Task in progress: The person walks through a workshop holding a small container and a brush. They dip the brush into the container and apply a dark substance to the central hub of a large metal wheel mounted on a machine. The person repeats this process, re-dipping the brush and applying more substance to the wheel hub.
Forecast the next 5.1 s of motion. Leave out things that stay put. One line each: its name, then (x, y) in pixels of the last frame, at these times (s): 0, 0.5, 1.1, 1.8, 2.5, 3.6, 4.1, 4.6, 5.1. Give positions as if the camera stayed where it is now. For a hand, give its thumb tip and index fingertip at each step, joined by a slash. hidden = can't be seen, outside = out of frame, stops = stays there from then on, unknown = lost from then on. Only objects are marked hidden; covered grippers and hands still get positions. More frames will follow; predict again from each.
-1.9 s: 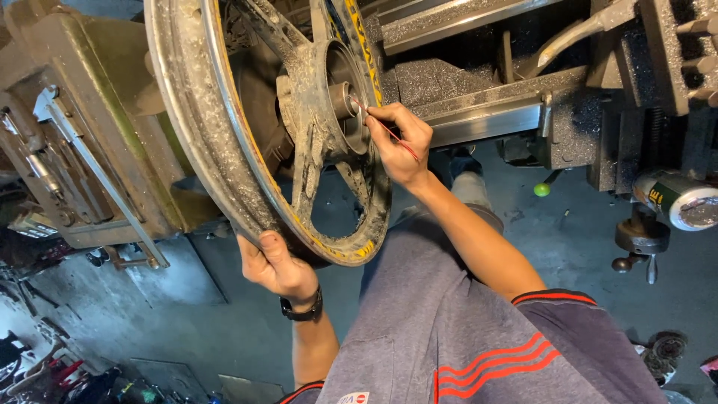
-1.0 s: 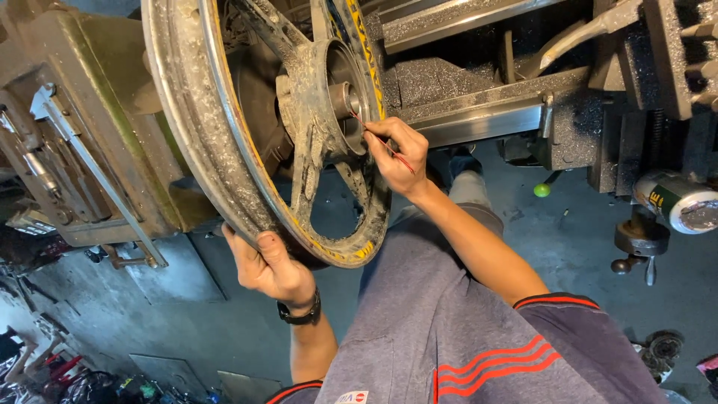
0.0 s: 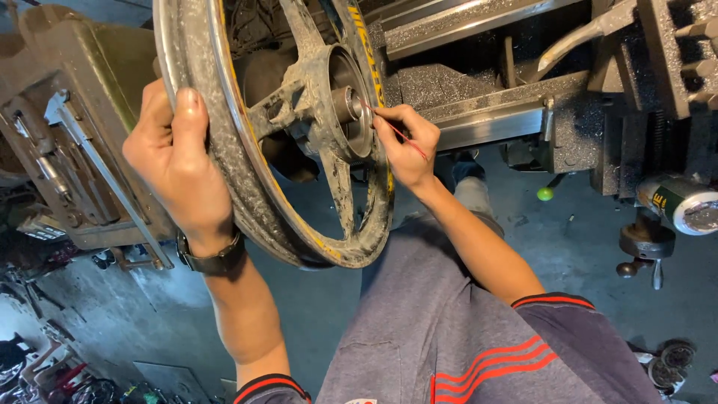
thin red brush: (398, 132) (391, 131) (378, 141) (382, 144) (384, 144) (387, 142) (400, 148) (396, 132) (396, 131)
left hand: (190, 89)/(201, 137) (189, 92)/(197, 141) (189, 91)/(195, 146) (189, 91)/(195, 146) (189, 91)/(206, 130) (288, 255)/(274, 216) (278, 249)/(277, 216) (285, 251)/(287, 247) (280, 243)/(278, 224)
right hand: (378, 117)/(375, 113) (370, 117)/(366, 115) (364, 128)/(363, 126) (368, 127)/(367, 124) (370, 128)/(369, 123) (367, 128)/(366, 125) (379, 129)/(378, 125) (376, 118)/(376, 118) (377, 116)/(376, 116)

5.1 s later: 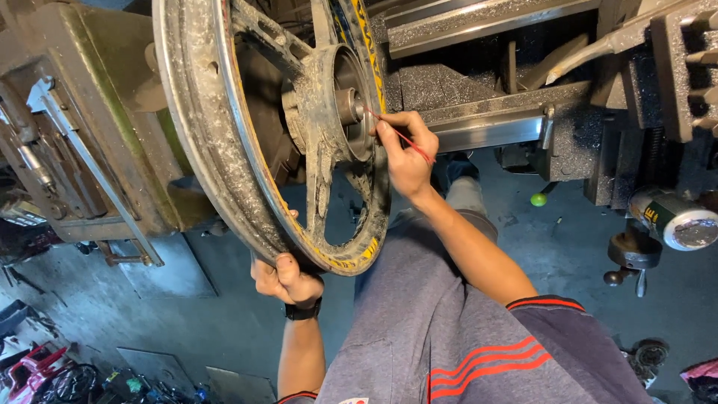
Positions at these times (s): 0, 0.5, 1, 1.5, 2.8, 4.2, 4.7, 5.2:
thin red brush: (401, 136) (391, 140) (384, 150) (392, 136) (389, 149) (384, 129) (379, 146) (391, 151)
left hand: (279, 248)/(277, 227) (278, 253)/(279, 220) (277, 257)/(276, 248) (242, 214)/(254, 227) (171, 7)/(155, 66) (171, 3)/(157, 63) (171, 6)/(153, 63) (172, 6)/(162, 64)
right hand: (382, 120)/(380, 120) (368, 125)/(368, 121) (369, 136)/(369, 135) (374, 119)/(374, 119) (373, 129)/(371, 127) (369, 110)/(370, 112) (368, 131)/(366, 130) (376, 135)/(374, 134)

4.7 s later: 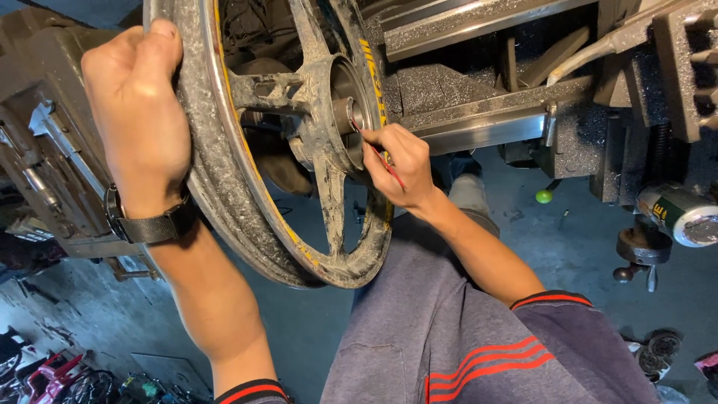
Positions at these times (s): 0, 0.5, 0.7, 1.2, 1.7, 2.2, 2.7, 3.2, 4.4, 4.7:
dirty metal motorcycle wheel: (322, 112) (322, 112) (322, 111) (322, 112) (330, 115) (353, 133) stops
thin red brush: (379, 156) (391, 160) (383, 159) (409, 177) (504, 280) (699, 362) outside outside outside outside
green and silver drink can: (682, 214) (682, 214) (682, 214) (682, 214) (682, 214) (682, 214) (697, 247) (662, 277) (660, 295) (656, 293)
left hand: (164, 32)/(149, 91) (165, 31)/(157, 91) (163, 29)/(161, 90) (162, 30)/(141, 91) (183, 137)/(176, 198) (645, 268)/(650, 214) (711, 289)/outside (678, 304)/(710, 283) (683, 326)/(697, 296) (680, 325)/(691, 294)
right hand: (368, 142)/(365, 141) (376, 145)/(374, 144) (370, 147)/(366, 147) (388, 162)/(388, 158) (492, 268)/(489, 267) (686, 339)/(688, 337) outside outside (710, 344)/(707, 344) (702, 343)/(703, 345)

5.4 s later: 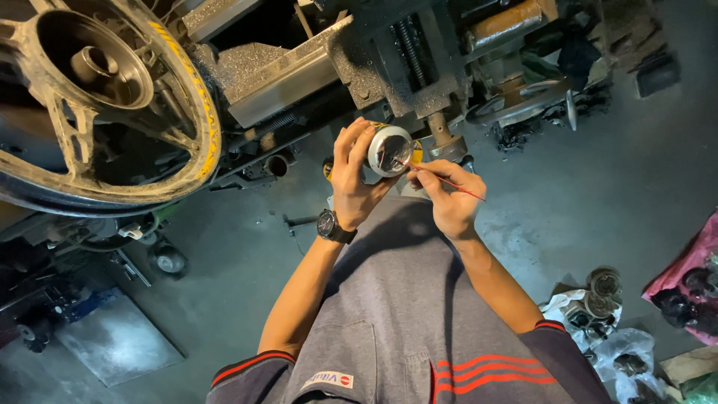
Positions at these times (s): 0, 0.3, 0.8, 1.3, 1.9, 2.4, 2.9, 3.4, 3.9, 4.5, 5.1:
dirty metal motorcycle wheel: (83, 65) (83, 65) (83, 65) (83, 65) (83, 65) (83, 65) (83, 65) (83, 65) (83, 65) (83, 65) (134, 89)
thin red brush: (444, 181) (437, 179) (430, 178) (433, 175) (436, 176) (431, 169) (461, 149) (490, 151) (472, 161) (280, 174) (232, 129)
green and silver drink can: (386, 149) (383, 149) (383, 149) (386, 150) (389, 150) (387, 146) (392, 125) (420, 98) stops
left hand: (404, 165)/(372, 128) (399, 161)/(368, 129) (397, 161)/(370, 131) (401, 163)/(373, 130) (406, 166)/(374, 128) (403, 162)/(373, 126) (412, 140)/(380, 100) (432, 121)/(409, 75) (304, 172)/(291, 137) (19, 301)/(38, 240) (166, 229)/(156, 233)
right hand: (418, 170)/(418, 170) (412, 168)/(414, 166) (410, 173)/(407, 174) (412, 171)/(411, 170) (412, 170)/(412, 168) (410, 166)/(409, 166) (457, 149)/(451, 149) (486, 148)/(480, 147) (468, 159)/(460, 155) (272, 173)/(266, 173) (217, 132)/(219, 130)

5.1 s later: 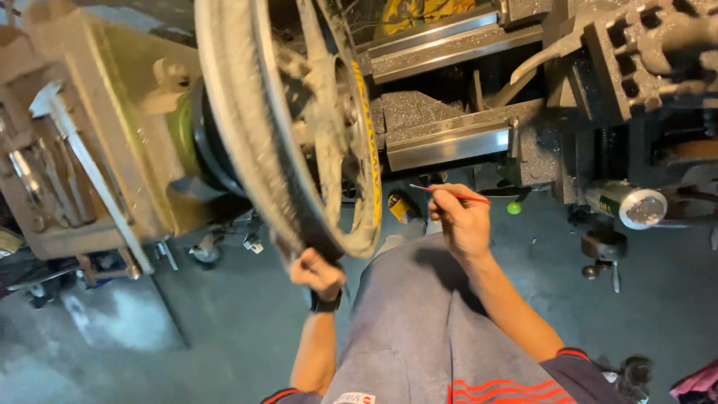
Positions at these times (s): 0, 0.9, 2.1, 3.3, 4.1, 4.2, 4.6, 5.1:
dirty metal motorcycle wheel: (312, 112) (314, 96) stops
thin red brush: (451, 193) (394, 113) (384, 122) (374, 124) (384, 126) (383, 129) (384, 126) (389, 116)
left hand: (310, 255)/(301, 258) (198, 66)/(214, 128) (199, 69)/(212, 131) (204, 65)/(209, 127) stops
right hand: (434, 192)/(433, 189) (375, 102)/(373, 101) (366, 102)/(369, 105) (364, 112)/(365, 115) (367, 113)/(368, 111) (366, 115)/(367, 115) (366, 113)/(368, 113) (371, 98)/(374, 102)

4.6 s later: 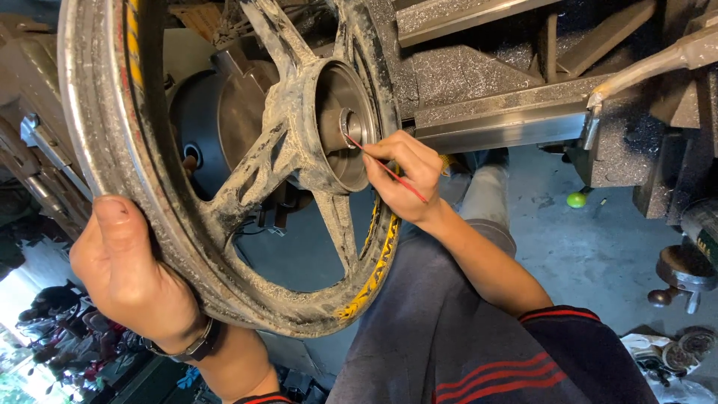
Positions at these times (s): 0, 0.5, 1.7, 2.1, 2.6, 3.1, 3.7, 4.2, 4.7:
thin red brush: (388, 171) (392, 164) (383, 181) (386, 183) (412, 175) (397, 122) (419, 97) (404, 154) (377, 181)
left hand: (112, 200)/(141, 258) (110, 199)/(141, 259) (110, 200)/(141, 261) (111, 200)/(140, 261) (81, 123)/(113, 189) (67, 60)/(114, 133) (63, 61)/(125, 133) (67, 56)/(112, 132) (68, 57)/(125, 119)
right hand: (366, 152)/(367, 153) (369, 140)/(371, 147) (364, 155)/(365, 163) (369, 160)/(372, 164) (394, 154)/(392, 158) (376, 124)/(373, 123) (398, 102)/(399, 100) (373, 143)/(375, 143) (359, 162)/(362, 163)

